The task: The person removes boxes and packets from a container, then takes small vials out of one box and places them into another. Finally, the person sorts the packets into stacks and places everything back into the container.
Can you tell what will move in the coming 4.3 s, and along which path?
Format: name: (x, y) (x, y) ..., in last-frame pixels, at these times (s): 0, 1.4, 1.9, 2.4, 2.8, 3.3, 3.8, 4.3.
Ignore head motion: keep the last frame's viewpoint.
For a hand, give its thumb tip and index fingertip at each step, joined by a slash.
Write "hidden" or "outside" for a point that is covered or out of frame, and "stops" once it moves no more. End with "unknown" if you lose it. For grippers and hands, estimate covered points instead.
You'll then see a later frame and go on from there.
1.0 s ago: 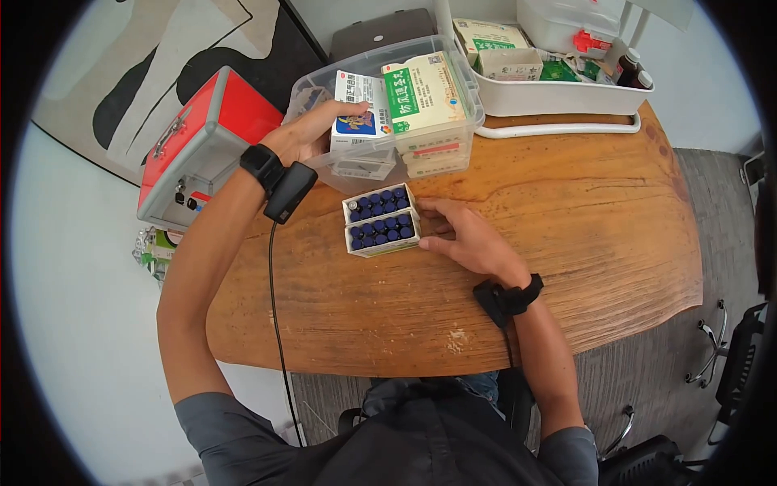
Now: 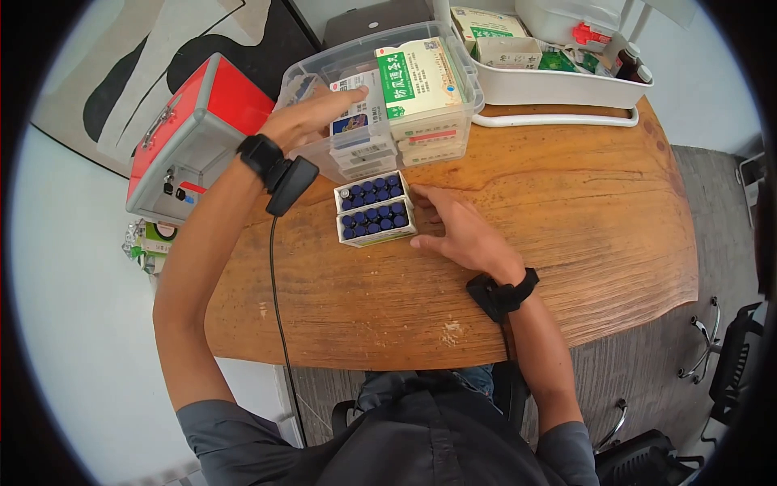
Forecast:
pair of open boxes of blue-capped vials: (374, 209) (375, 211) (368, 230) (264, 151) (295, 83) (332, 80) (343, 83) (342, 89)
left hand: (363, 96)/(354, 100) (377, 250)/(355, 179) (380, 266)/(352, 201) (255, 185)/(254, 121) (296, 93)/(277, 59) (333, 100)/(314, 55) (347, 116)/(328, 58) (339, 124)/(333, 60)
right hand: (415, 240)/(417, 189) (405, 246)/(405, 179) (400, 260)/(402, 196) (416, 209)/(421, 187) (419, 212)/(424, 192) stops

